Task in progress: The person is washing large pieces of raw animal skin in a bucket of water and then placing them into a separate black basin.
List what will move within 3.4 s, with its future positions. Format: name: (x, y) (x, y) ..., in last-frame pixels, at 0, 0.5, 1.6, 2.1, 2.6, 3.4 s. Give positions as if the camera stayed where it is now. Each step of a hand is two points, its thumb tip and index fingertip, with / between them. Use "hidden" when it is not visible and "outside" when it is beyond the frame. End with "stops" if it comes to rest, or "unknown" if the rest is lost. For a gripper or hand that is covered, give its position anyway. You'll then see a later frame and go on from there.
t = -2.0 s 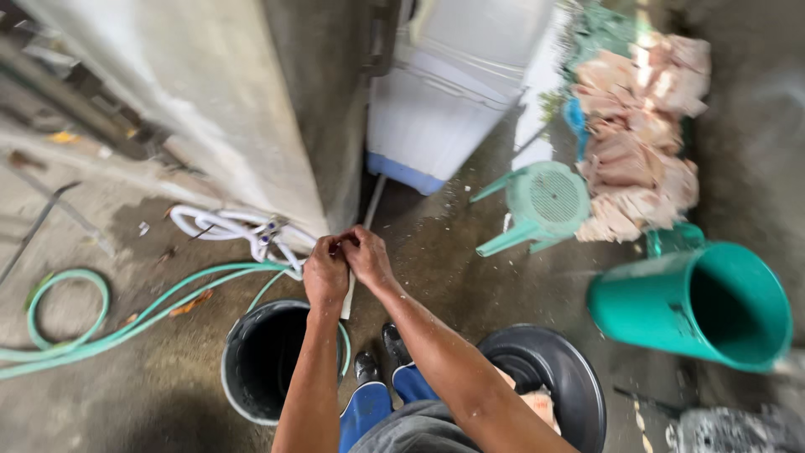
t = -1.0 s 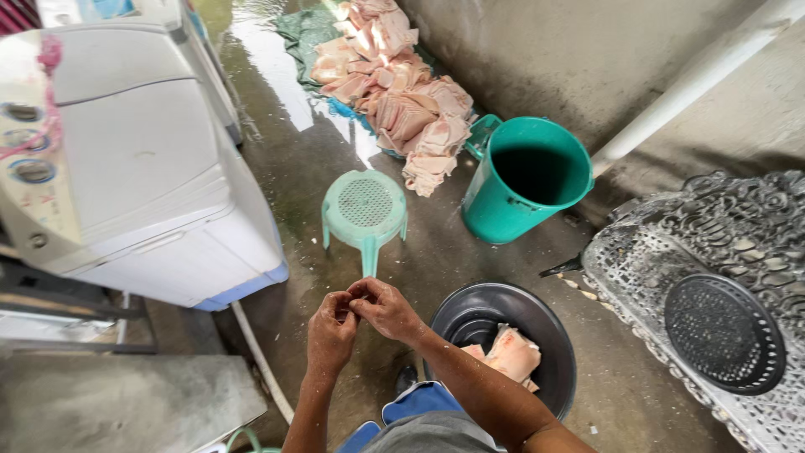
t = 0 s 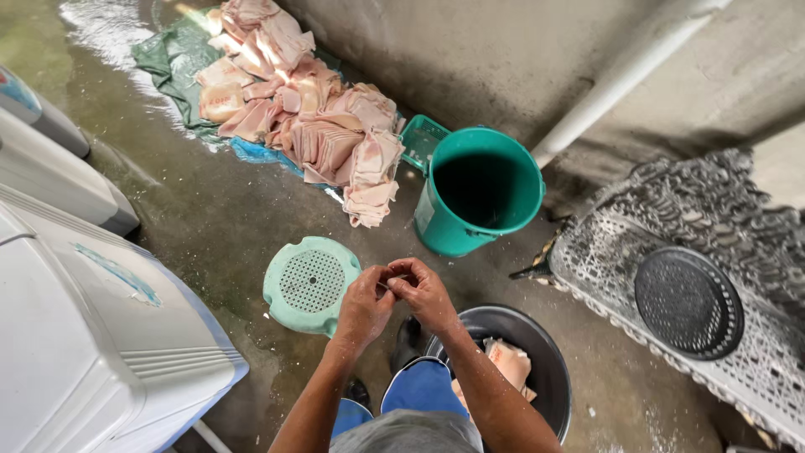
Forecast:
left hand: (392, 288)/(390, 276) (401, 169)/(396, 161) (330, 38)/(327, 37) (232, 2)/(230, 2) outside outside
right hand: (393, 281)/(390, 270) (396, 170)/(391, 163) (328, 41)/(323, 41) (232, 7)/(230, 9) outside outside

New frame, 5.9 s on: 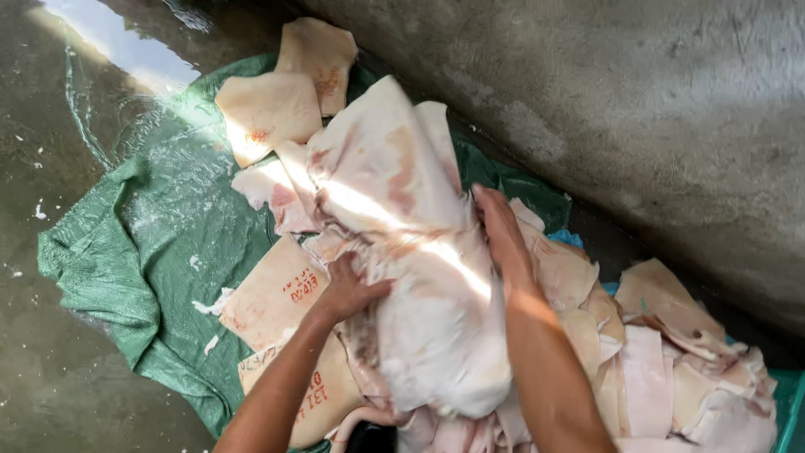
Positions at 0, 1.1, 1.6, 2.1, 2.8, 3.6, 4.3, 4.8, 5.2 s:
thick stack of layered skin slabs: (434, 321) (419, 332) (415, 362) (437, 384) (520, 426) (481, 382) outside outside outside
left hand: (393, 286)/(349, 254) (342, 243)/(380, 247) (362, 288)/(394, 297) (368, 319)/(396, 330) (463, 352)/(474, 364) (430, 333)/(461, 347) outside unknown
right hand: (469, 199)/(462, 202) (490, 263)/(473, 266) (497, 307)/(474, 292) (551, 367)/(522, 354) outside/(602, 445) (586, 402)/(557, 372) outside unknown

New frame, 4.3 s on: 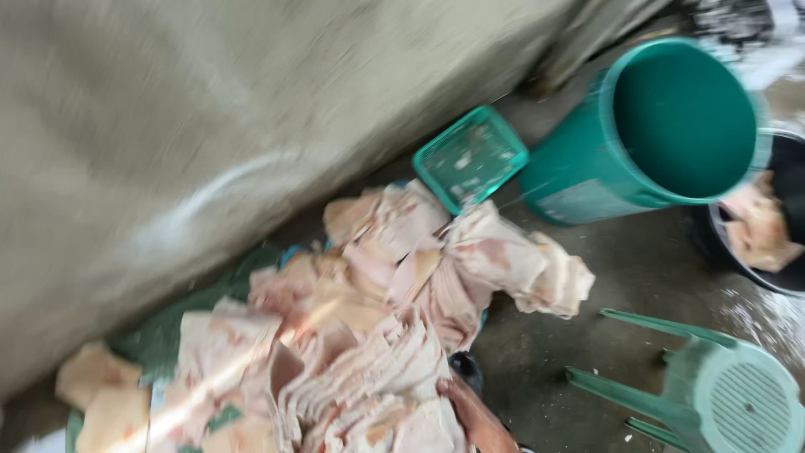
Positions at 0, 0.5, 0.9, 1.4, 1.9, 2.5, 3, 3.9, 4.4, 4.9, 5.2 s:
thick stack of layered skin slabs: (371, 396) (563, 361) (642, 283) (683, 159) (655, 143) (634, 143) (634, 143) (634, 143) hidden hidden hidden
left hand: (294, 365)/(337, 358) (528, 290)/(548, 310) (644, 222)/(652, 255) (660, 104)/(663, 139) (630, 113)/(631, 131) (691, 109)/(655, 89) (777, 73)/(745, 33) (540, 353)/(473, 368) (391, 429)/(339, 445) (232, 379)/(222, 390) (220, 350)/(216, 364)
right hand: (441, 410)/(436, 368) (666, 383)/(625, 371) (757, 298)/(709, 290) (804, 124)/(760, 128) (729, 99)/(698, 112) (712, 88)/(696, 88) (771, 55)/(751, 47) (525, 317)/(481, 279) (371, 360)/(354, 333) (260, 327)/(266, 305) (242, 296)/(247, 291)

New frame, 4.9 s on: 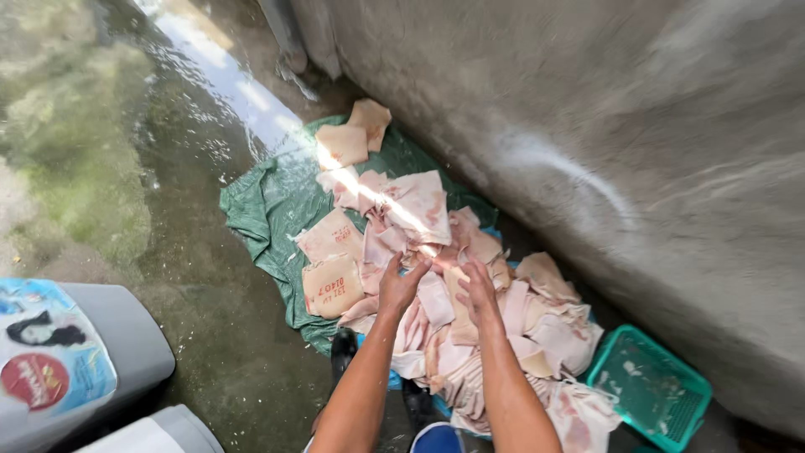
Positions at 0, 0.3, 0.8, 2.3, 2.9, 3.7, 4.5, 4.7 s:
folded bundle of white fatty skins: (415, 208) (415, 208) (419, 217) (402, 253) (400, 287) (394, 349) outside outside
left hand: (425, 266)/(396, 256) (405, 235)/(383, 234) (404, 217)/(377, 213) (371, 231)/(368, 234) (376, 252)/(371, 254) (381, 258)/(375, 249) outside outside
right hand: (463, 267)/(468, 259) (445, 231)/(444, 231) (440, 211)/(439, 213) (424, 263)/(416, 258) (420, 296)/(422, 287) (439, 389)/(444, 374) outside outside

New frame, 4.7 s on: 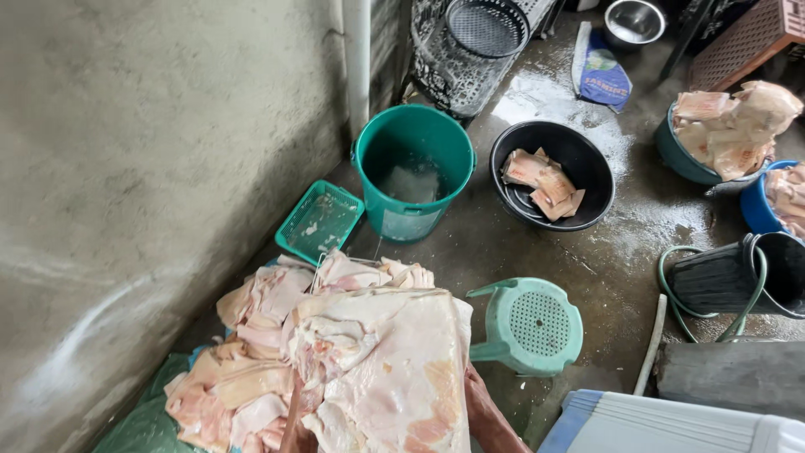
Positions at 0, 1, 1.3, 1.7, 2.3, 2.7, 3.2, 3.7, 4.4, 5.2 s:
folded bundle of white fatty skins: (381, 371) (437, 173) (429, 163) (416, 153) (416, 153) (416, 153) (416, 153) (416, 153) (416, 153) hidden
left hand: (327, 348)/(322, 318) (402, 117)/(402, 124) (406, 126)/(406, 144) (416, 100)/(400, 110) (396, 186)/(365, 201) (345, 258)/(311, 282) (329, 429)/outside outside outside outside
right hand: (453, 362)/(441, 355) (487, 115)/(475, 120) (465, 118)/(463, 121) (445, 116)/(446, 113) (397, 129)/(397, 138) (340, 212)/(331, 208) (265, 351)/(251, 345) (222, 447)/(207, 436) outside outside

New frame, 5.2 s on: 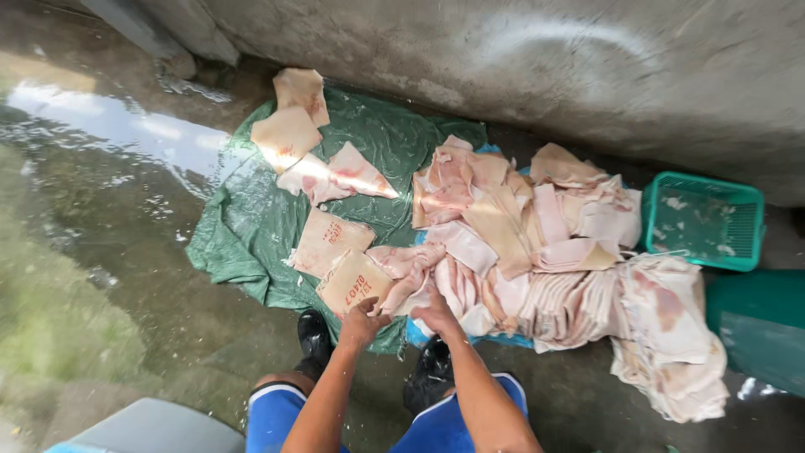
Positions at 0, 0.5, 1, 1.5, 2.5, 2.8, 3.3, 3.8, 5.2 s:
tan skin piece stamped 01407: (353, 284) (372, 279) (370, 281) (353, 244) (368, 231) (368, 231) hidden hidden hidden
tan skin piece with red stamp and black writing: hidden hidden hidden (357, 279) (395, 275) (404, 222) (356, 233) (347, 223) hidden
folded pink skin piece: (402, 259) (400, 255) (406, 260) (365, 213) (345, 239) (345, 238) (369, 270) (369, 270) hidden
pointed pink fatty skin piece: (337, 176) (337, 176) (337, 176) (337, 176) (337, 176) (337, 176) (337, 176) (344, 163) (353, 208)
left hand: (391, 317)/(374, 297) (378, 277)/(354, 251) (364, 266)/(358, 259) (329, 213)/(325, 212) (331, 234)/(317, 235) (329, 232)/(316, 229) (323, 224)/(319, 230) (331, 223)/(310, 216) (338, 148)/(321, 138)
right hand: (411, 310)/(420, 279) (416, 282)/(407, 247) (417, 275)/(416, 258) (381, 236)/(391, 216) (403, 285)/(400, 275) (408, 246)/(407, 225) (378, 216)/(382, 213) (353, 179)/(346, 171) (322, 121)/(350, 99)

